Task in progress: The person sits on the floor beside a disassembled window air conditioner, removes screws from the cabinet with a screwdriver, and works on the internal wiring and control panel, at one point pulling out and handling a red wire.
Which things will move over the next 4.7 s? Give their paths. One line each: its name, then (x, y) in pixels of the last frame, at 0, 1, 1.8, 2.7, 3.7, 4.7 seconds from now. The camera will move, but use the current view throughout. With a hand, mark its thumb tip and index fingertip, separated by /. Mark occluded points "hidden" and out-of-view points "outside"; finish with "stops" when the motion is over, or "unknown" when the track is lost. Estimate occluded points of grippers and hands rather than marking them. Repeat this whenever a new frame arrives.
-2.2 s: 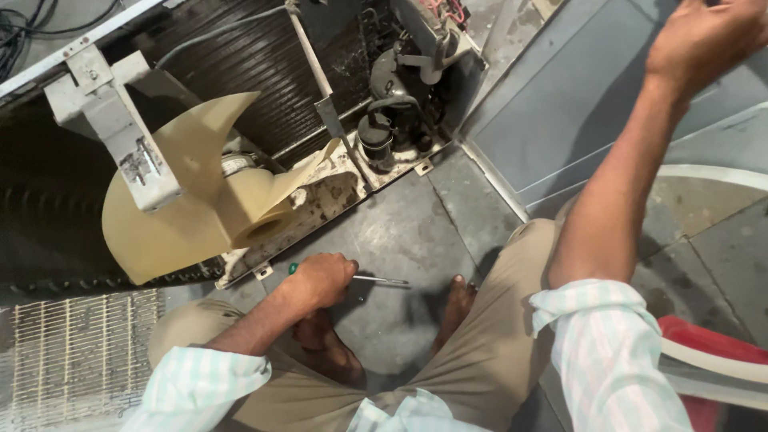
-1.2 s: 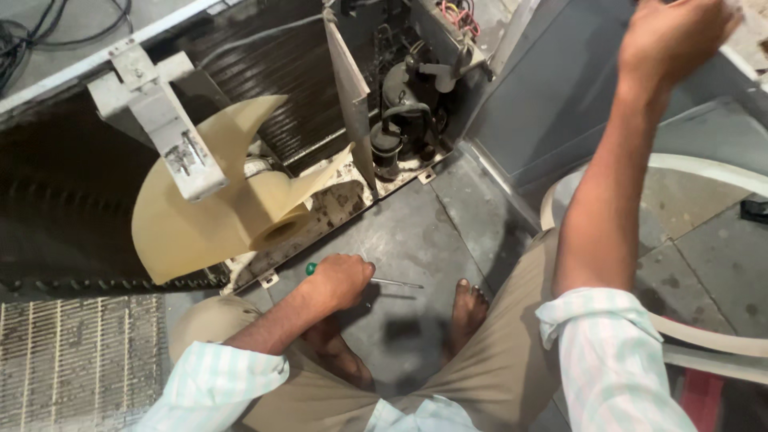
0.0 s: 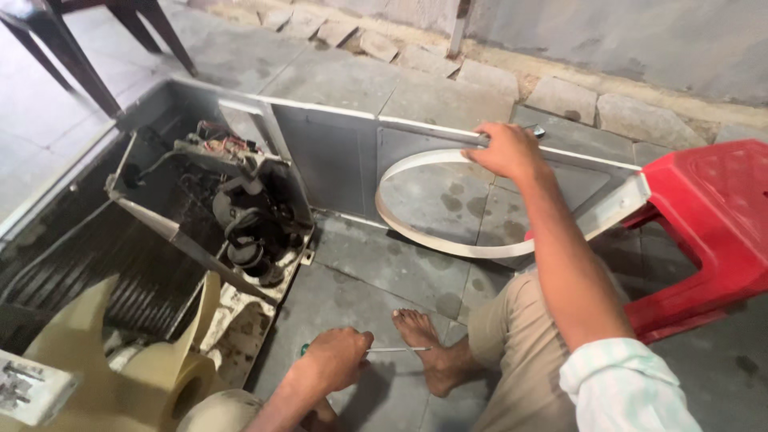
green-handled screwdriver: (367, 349) (387, 324) (383, 300) (386, 261) (378, 301) outside
white Voltas front panel with round opening: (450, 192) (459, 210) (485, 185) (425, 202) (428, 187) (401, 221)
left hand: (363, 365)/(359, 352) (381, 338)/(377, 330) (385, 319)/(375, 310) (406, 247)/(405, 254) (391, 296)/(388, 295) outside
right hand: (466, 155)/(479, 133) (549, 186)/(569, 188) (587, 209)/(580, 198) (428, 288)/(430, 270) (446, 276)/(449, 248) (423, 303)/(424, 295)

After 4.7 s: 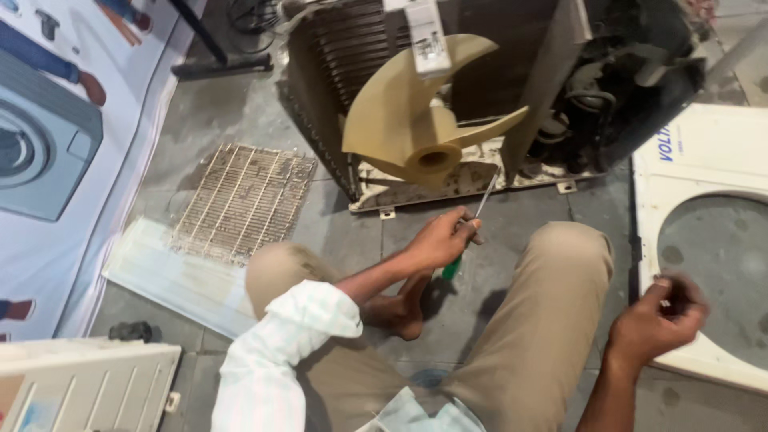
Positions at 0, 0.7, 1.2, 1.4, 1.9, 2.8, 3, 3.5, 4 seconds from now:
green-handled screwdriver: (469, 228) (507, 258) (518, 264) (530, 263) (523, 264) (519, 267) (515, 269) (507, 275) (504, 274)
yellowish fan blade: (426, 132) (426, 132) (432, 124) (431, 119) (431, 125) (431, 122) (433, 122) (431, 118) (341, 78)
left hand: (477, 224)/(473, 227) (416, 218)/(415, 167) (477, 188)/(476, 177) (468, 191)/(469, 184) (450, 172)/(450, 136) (401, 162)/(431, 139) (393, 165)/(422, 136) (415, 181)/(426, 138) (574, 72)/(550, 62)
right hand: (655, 279)/(668, 276) (494, 269)/(481, 270) (508, 279)/(498, 276) (514, 280)/(505, 276) (512, 283)/(503, 279) (506, 287)/(497, 282) (504, 287)/(494, 283) (495, 288)/(486, 286) (495, 289)/(486, 288)

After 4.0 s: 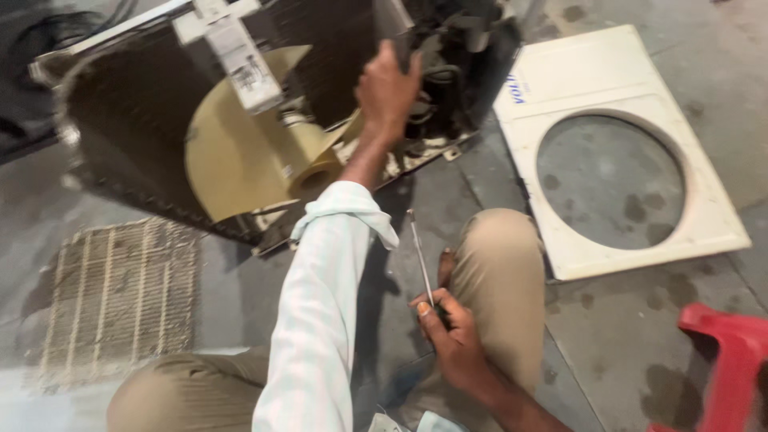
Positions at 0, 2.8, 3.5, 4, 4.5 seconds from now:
green-handled screwdriver: (428, 288) (466, 220) (446, 253) (443, 212) (409, 236)
metal control panel with red wires: outside outside (395, 187) (412, 185) (394, 181)
right hand: (426, 309)/(418, 308) (441, 199)/(442, 193) (452, 280)/(463, 240) (474, 243)/(473, 212) (441, 263)/(434, 234)

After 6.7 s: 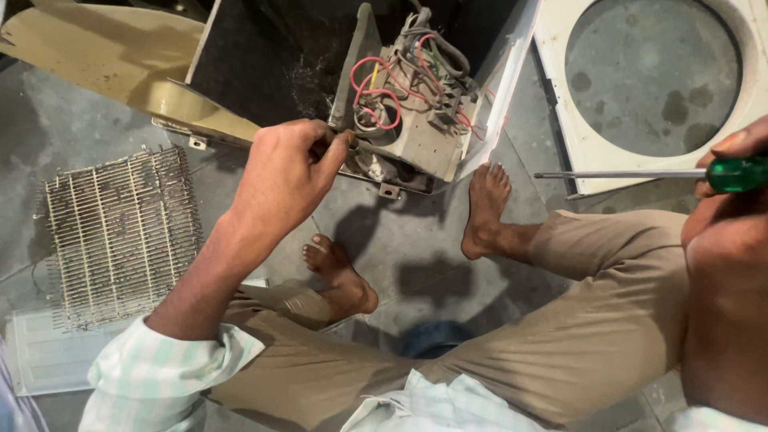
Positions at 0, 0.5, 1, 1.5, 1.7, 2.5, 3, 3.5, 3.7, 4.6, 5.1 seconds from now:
green-handled screwdriver: (684, 175) (656, 178) (645, 177) (637, 187) (629, 188) (613, 199) (610, 199) (613, 202) (614, 201) (612, 189) (614, 193)
left hand: (348, 141)/(329, 153) (333, 165)/(324, 147) (363, 139)/(346, 146) (372, 151)/(360, 157) (376, 134)/(377, 158) (375, 178)/(370, 161) (380, 183)/(372, 172) (376, 153)/(378, 166) (358, 162)/(341, 162) (357, 144)/(332, 137) (359, 149)/(330, 131)
right hand: (668, 176)/(697, 153) (652, 180)/(669, 160) (656, 176)/(662, 162) (663, 178)/(660, 167) (667, 179)/(661, 171) (640, 181)/(646, 169) (637, 184)/(640, 168) (646, 190)/(643, 176) (648, 190)/(646, 178) (627, 166)/(635, 160) (636, 171)/(640, 170)

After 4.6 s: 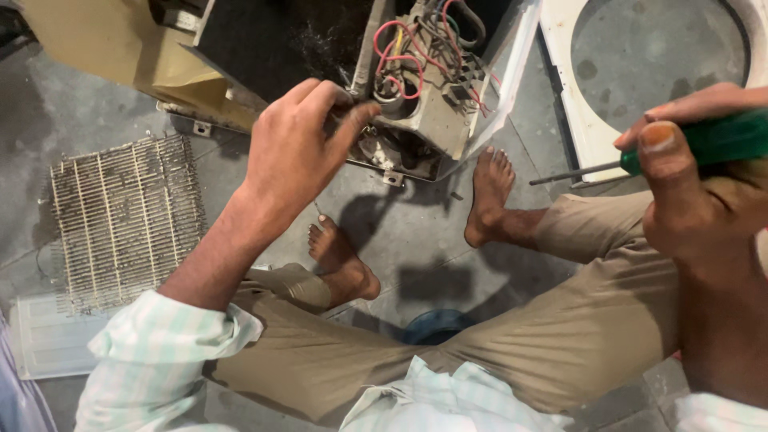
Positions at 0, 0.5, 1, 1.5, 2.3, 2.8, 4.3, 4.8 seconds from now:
green-handled screwdriver: (636, 161) (637, 167) (631, 166) (623, 162) (622, 161) (616, 164) (600, 131) (563, 65)
metal control panel with red wires: (426, 74) (427, 72) (426, 69) (445, 68) (440, 64) (424, 67) (419, 84) (406, 74)
left hand: (370, 117)/(344, 110) (373, 120)/(343, 101) (354, 127)/(339, 83) (365, 136)/(385, 88) (383, 124)/(365, 100) (362, 111)/(345, 78) (403, 90)/(376, 92) (452, 177)/(424, 176)
right hand: (654, 135)/(662, 131) (662, 141)/(665, 143) (648, 140)/(661, 138) (639, 134)/(660, 132) (640, 135)/(647, 135) (624, 133)/(640, 131) (628, 87)/(625, 96) outside/(635, 12)

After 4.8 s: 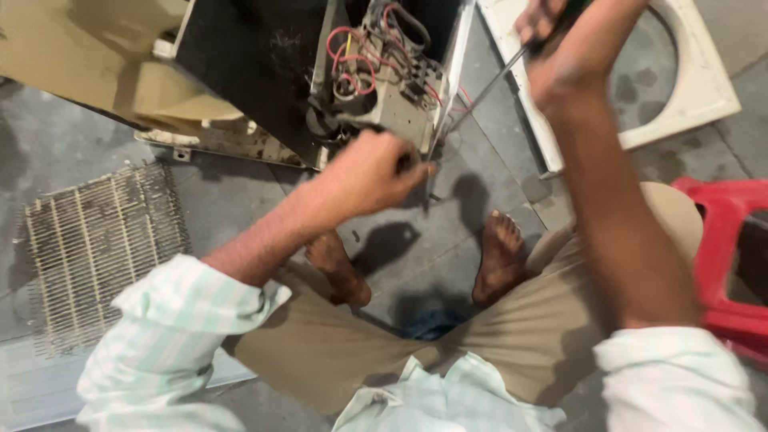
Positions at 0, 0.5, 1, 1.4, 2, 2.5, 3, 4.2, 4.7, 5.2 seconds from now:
green-handled screwdriver: (518, 58) (556, 34) (544, 11) (535, 13) (534, 14) (529, 12) (511, 28) (504, 50) (498, 48) (498, 56)
metal control panel with red wires: (378, 78) (378, 81) (382, 71) (384, 75) (386, 75) (381, 74) (381, 77) (375, 77) (387, 77) (397, 68)
left hand: (431, 167)/(405, 170) (427, 134)/(413, 168) (455, 152)/(440, 155) (457, 148)/(436, 155) (448, 147)/(441, 152) (446, 147)/(437, 150) (446, 151)/(434, 154) (435, 156)/(422, 161) (453, 149)/(432, 158) (466, 142)/(453, 141)
right hand: outside/(572, 5) outside/(549, 40) outside/(531, 21) outside/(524, 22) outside/(523, 22) outside outside/(522, 30) outside/(524, 7) outside/(521, 26) (541, 6)/(522, 25)

